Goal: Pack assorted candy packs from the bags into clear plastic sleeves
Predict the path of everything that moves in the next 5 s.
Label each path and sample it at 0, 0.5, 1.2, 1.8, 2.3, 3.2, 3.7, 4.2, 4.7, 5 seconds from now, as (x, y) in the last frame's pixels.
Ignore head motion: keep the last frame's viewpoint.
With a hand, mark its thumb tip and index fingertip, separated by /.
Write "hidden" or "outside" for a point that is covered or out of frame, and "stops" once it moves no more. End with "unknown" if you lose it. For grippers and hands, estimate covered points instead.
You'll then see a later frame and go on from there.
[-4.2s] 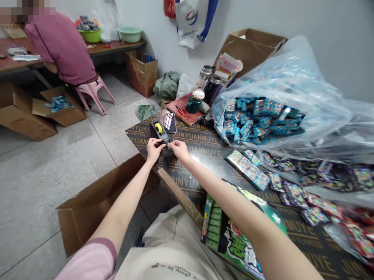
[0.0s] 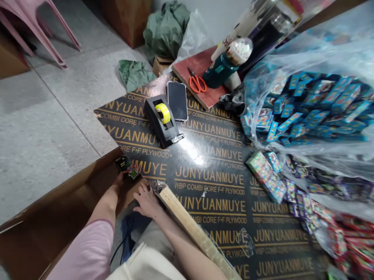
filled sleeve of candy packs: (266, 177) (266, 177) (266, 177) (239, 150) (239, 133) stops
right hand: (133, 211)/(134, 197) (133, 214)/(132, 199) (131, 271)/(125, 241) outside outside outside outside outside outside outside

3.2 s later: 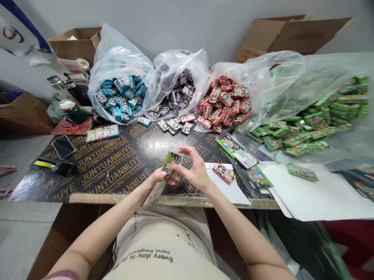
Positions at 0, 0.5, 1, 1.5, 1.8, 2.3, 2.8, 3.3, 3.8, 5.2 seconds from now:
clear sleeve with green printed header: (162, 177) (157, 189) (165, 176) (171, 169) (167, 172) (166, 176) (166, 179) (148, 161) (141, 171) (153, 163)
blue candy pack: (144, 121) (144, 121) (144, 121) (144, 121) (144, 121) (144, 121) (144, 121) (144, 121) (148, 133) hidden
left hand: (164, 169)/(175, 165) (165, 179)/(171, 176) (158, 164)/(149, 175) (163, 165)/(164, 161) (159, 151)/(163, 153) (163, 158)/(162, 157) (163, 167)/(162, 170) (130, 151)/(131, 151) (155, 186)/(164, 166) (173, 170)/(173, 147)
right hand: (173, 165)/(178, 150) (166, 175)/(161, 163) (164, 164)/(163, 161) (171, 157)/(173, 155) (178, 151)/(171, 157) (172, 158)/(171, 157) (176, 167)/(172, 163) (149, 132)/(151, 124) (145, 140)/(148, 129) (173, 132)/(177, 123)

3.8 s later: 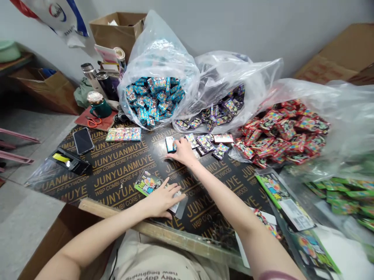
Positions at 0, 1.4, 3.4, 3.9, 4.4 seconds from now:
clear sleeve with green printed header: (158, 191) (173, 185) hidden hidden hidden
plastic bag of blue candy packs: (158, 84) (158, 84) hidden (167, 94) (164, 99)
plastic bag of purple candy packs: (225, 95) (225, 95) (225, 95) (225, 95) (235, 87)
left hand: (172, 218)/(187, 196) (196, 203)/(201, 173) unknown
right hand: (167, 154)/(172, 140) (206, 154)/(211, 143) (166, 107)/(167, 93) (194, 81)/(197, 75) (229, 82)/(248, 61)

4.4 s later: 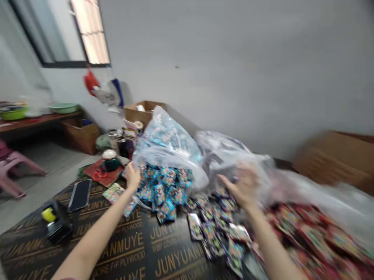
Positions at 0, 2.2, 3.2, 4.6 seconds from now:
plastic bag of purple candy packs: (231, 175) (219, 186) stops
plastic bag of red candy packs: (310, 229) hidden (333, 279) (333, 279)
left hand: (141, 167)/(139, 164) (214, 219)/(220, 214) outside outside

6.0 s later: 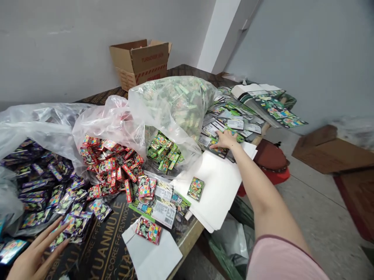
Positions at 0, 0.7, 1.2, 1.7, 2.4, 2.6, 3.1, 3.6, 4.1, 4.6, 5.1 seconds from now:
stack of clear printed sleeves: (217, 138) (238, 143) (280, 152) (167, 175) (59, 197) (67, 190) (63, 202) stops
purple candy pack: hidden hidden hidden hidden hidden (58, 240) (48, 245) outside outside outside outside

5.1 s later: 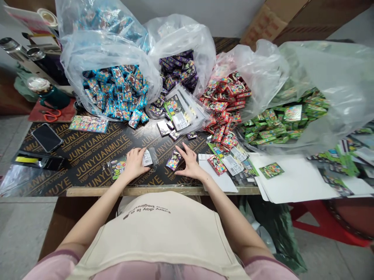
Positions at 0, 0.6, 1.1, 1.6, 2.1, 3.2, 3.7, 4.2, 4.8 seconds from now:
clear sleeve with green printed header: (132, 164) (146, 161) (151, 164) (149, 163) (160, 163) (143, 158) (145, 157) (163, 158) (171, 166)
red candy pack: (230, 141) (230, 141) (230, 141) (209, 152) (184, 165) hidden hidden hidden hidden
left hand: (148, 166)/(147, 149) (159, 170)/(164, 148) (165, 169)/(168, 146) (164, 168)/(165, 145) (171, 171)/(174, 143) (179, 152)/(178, 156) (154, 164)/(156, 139) (166, 154)/(160, 139) (166, 146)/(165, 145)
right hand: (176, 169)/(175, 148) (175, 172)/(170, 153) (195, 163)/(203, 147) unknown

